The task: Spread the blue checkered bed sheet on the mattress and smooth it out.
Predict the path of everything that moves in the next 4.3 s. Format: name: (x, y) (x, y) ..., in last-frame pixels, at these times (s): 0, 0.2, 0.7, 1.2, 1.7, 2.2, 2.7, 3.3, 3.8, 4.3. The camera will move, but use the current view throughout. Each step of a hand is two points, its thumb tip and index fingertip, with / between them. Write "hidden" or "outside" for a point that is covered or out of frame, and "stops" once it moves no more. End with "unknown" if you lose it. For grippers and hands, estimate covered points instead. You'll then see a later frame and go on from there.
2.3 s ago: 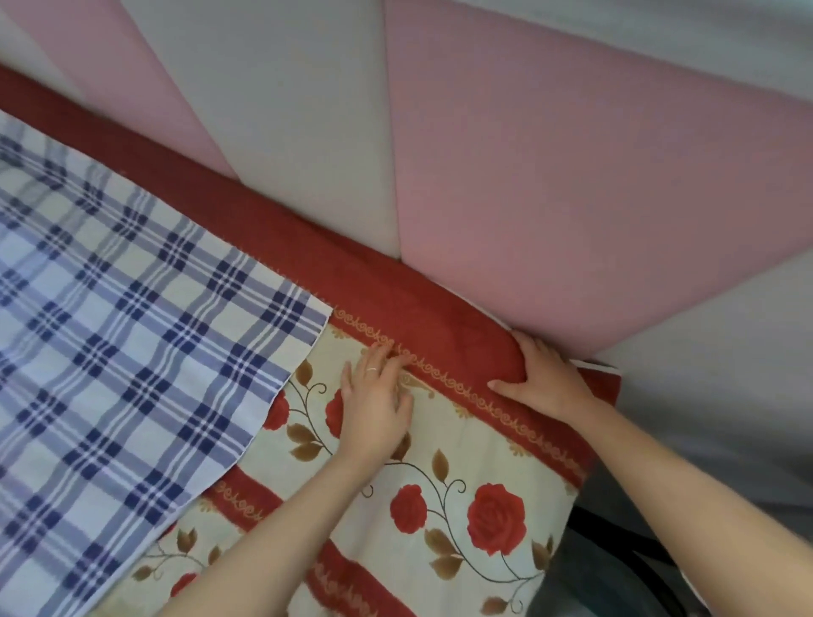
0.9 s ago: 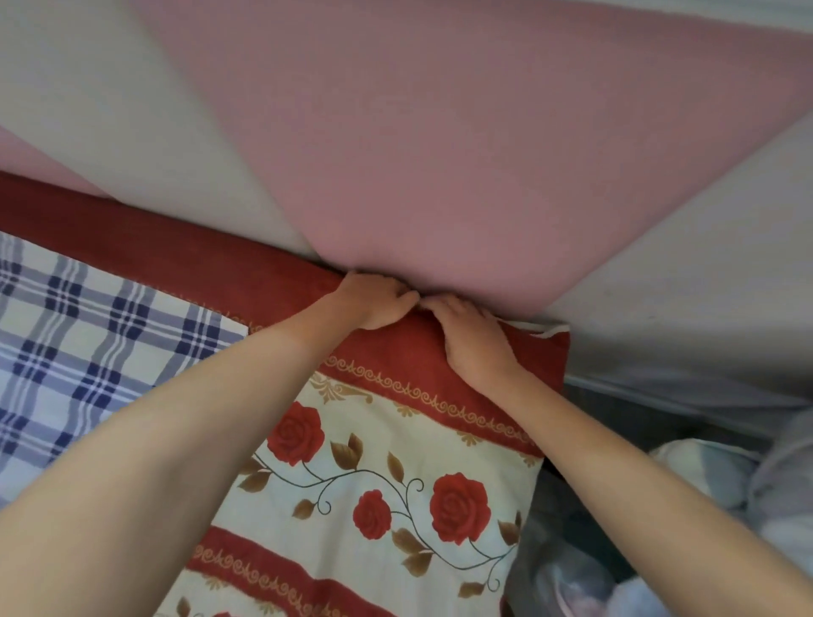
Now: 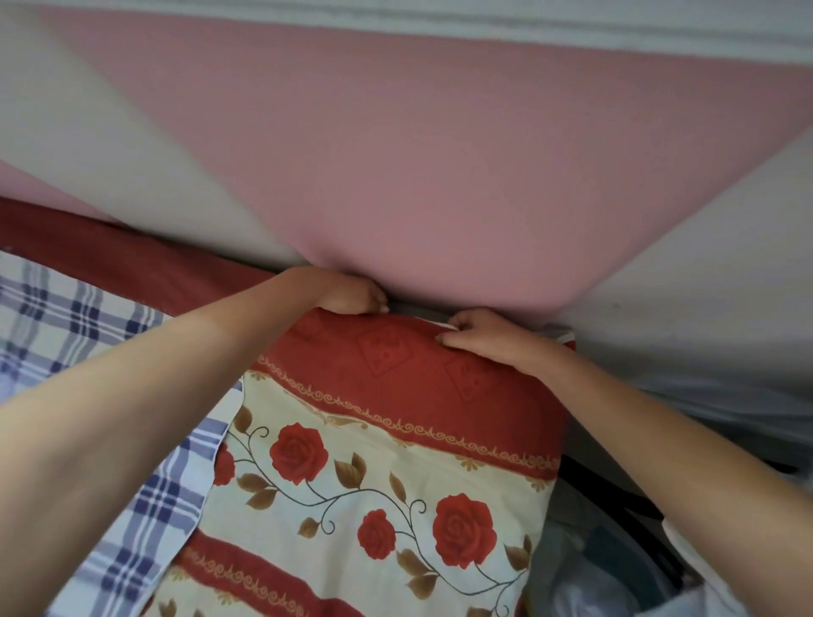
red and cream rose-patterned mattress cover: (368, 458) (367, 462) (366, 467) (325, 513) (293, 549) outside outside outside outside outside
left hand: (387, 309)/(375, 322) (396, 315)/(384, 325) (446, 326)/(417, 337) (400, 422)/(418, 414) (377, 544)/(391, 535) outside outside outside outside outside
right hand: (433, 334)/(440, 345) (440, 327)/(443, 347) (469, 350)/(488, 329) (487, 394)/(520, 366) (504, 376)/(551, 347) outside outside outside outside outside

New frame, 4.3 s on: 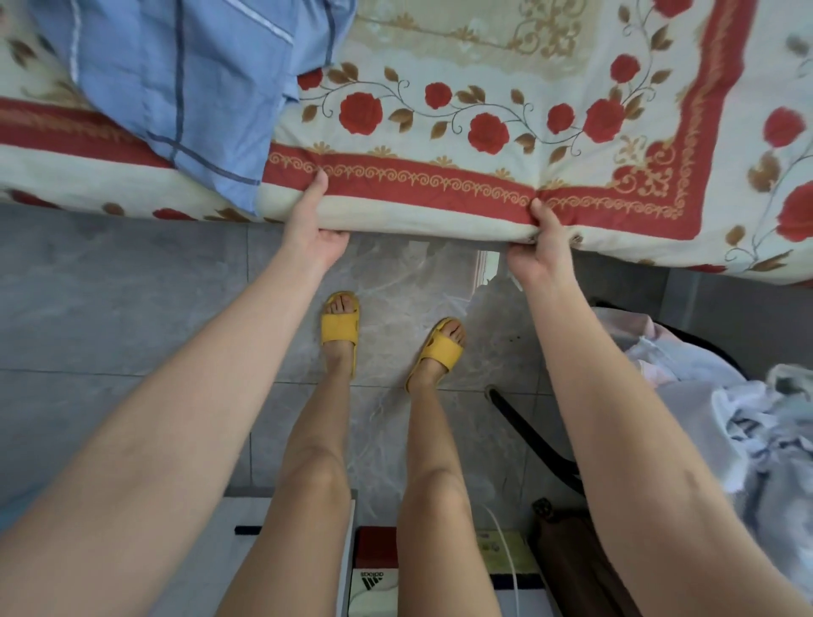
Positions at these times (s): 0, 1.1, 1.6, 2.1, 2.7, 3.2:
red and cream rose-patterned mattress cover: (483, 127) outside outside outside outside outside
left hand: (337, 170)/(336, 182) outside outside outside outside outside
right hand: (520, 202)/(521, 199) (163, 219)/(127, 207) (132, 222)/(120, 209) (31, 135)/(69, 175) (24, 99)/(74, 136) (0, 131)/(51, 182)

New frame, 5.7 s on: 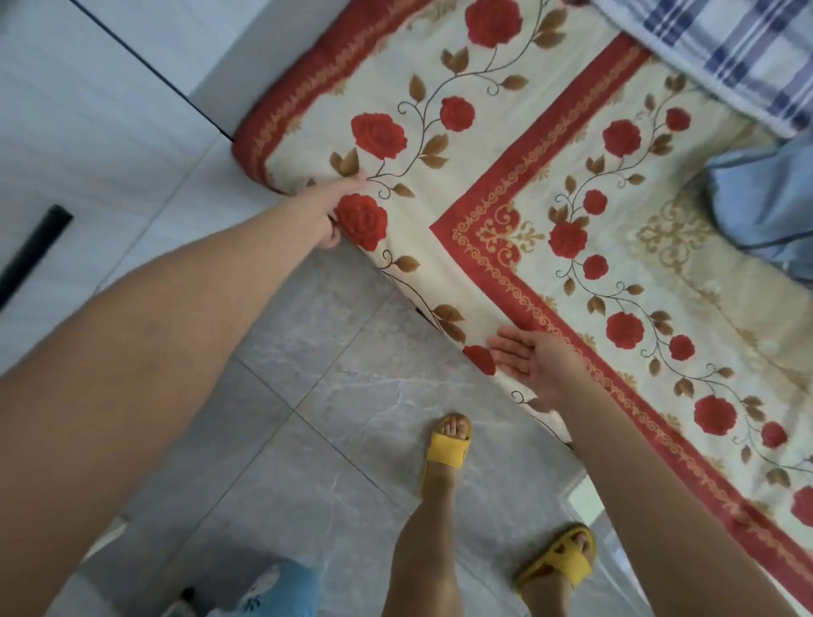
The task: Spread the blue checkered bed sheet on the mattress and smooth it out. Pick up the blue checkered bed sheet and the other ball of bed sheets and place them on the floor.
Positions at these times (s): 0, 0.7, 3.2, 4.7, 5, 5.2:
red and cream rose-patterned mattress cover: (559, 242) outside stops
left hand: (372, 177)/(347, 204) (559, 354)/(551, 314) unknown
right hand: (520, 339)/(497, 333) (588, 415)/(575, 374) unknown

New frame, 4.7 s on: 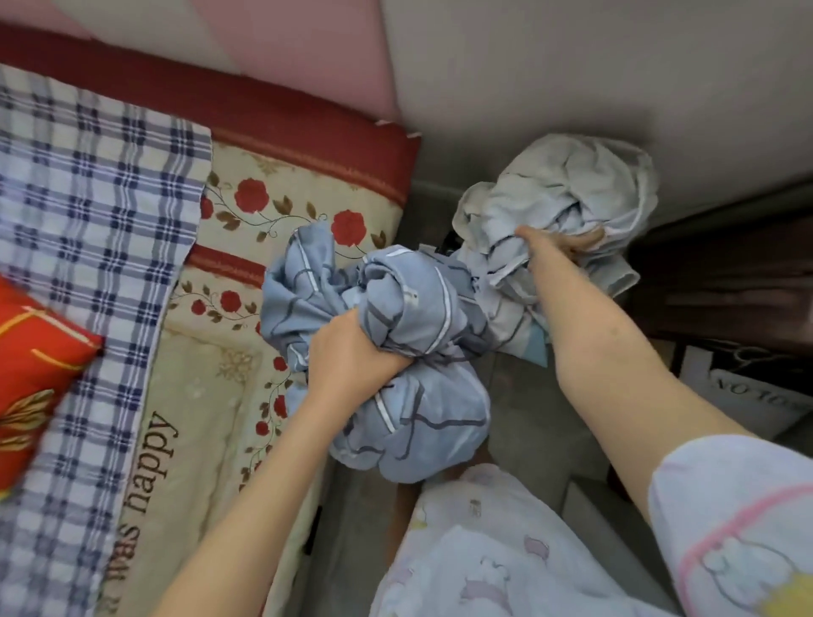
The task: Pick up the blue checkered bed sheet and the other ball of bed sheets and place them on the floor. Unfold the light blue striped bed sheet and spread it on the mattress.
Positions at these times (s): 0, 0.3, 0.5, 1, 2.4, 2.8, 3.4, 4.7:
blue checkered bed sheet: (387, 350) (347, 381) (295, 450) outside (619, 294) (562, 267) (528, 316) (203, 587)
light blue striped bed sheet: hidden (566, 227) (516, 218) outside (133, 387) (133, 387) (133, 387) (78, 454)
left hand: (414, 340)/(386, 336) (386, 360)/(358, 352) (344, 392)/(315, 394) outside (507, 330)/(498, 260) (423, 326)/(423, 284) (306, 426)/(307, 397) outside

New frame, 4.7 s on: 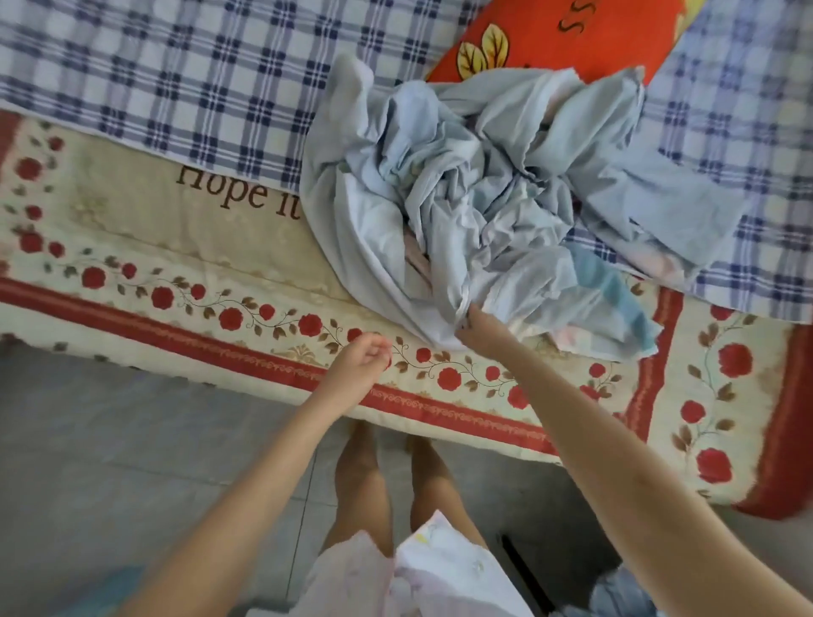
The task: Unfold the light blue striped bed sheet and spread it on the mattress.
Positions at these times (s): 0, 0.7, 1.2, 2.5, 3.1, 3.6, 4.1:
light blue striped bed sheet: (495, 210) (709, 287) outside (562, 305) (772, 194) (735, 186) (740, 245)

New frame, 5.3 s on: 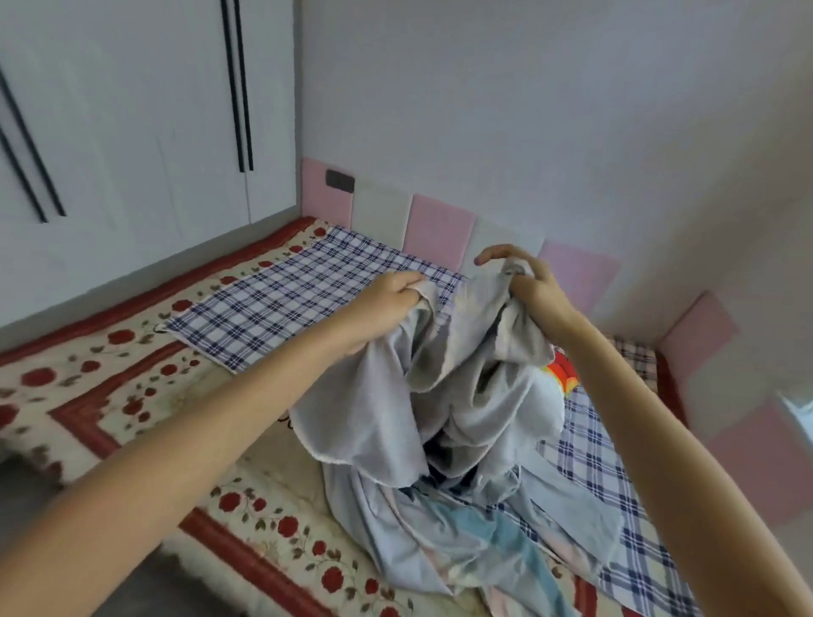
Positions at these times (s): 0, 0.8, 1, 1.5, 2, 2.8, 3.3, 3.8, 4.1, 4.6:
light blue striped bed sheet: (445, 420) (186, 455) (24, 434) outside (29, 302) (93, 355) (88, 360) (91, 355) (101, 355) (114, 366)
left hand: (416, 285)/(429, 280) (52, 374)/(76, 317) outside outside outside outside outside outside outside outside
right hand: (510, 288)/(478, 265) (207, 315)/(201, 304) (24, 263)/(8, 260) (2, 237)/(3, 229) (60, 227)/(69, 223) (113, 302)/(112, 289) (85, 329)/(97, 309) (85, 314)/(105, 298) (39, 363)/(48, 350) (103, 440)/(105, 448)

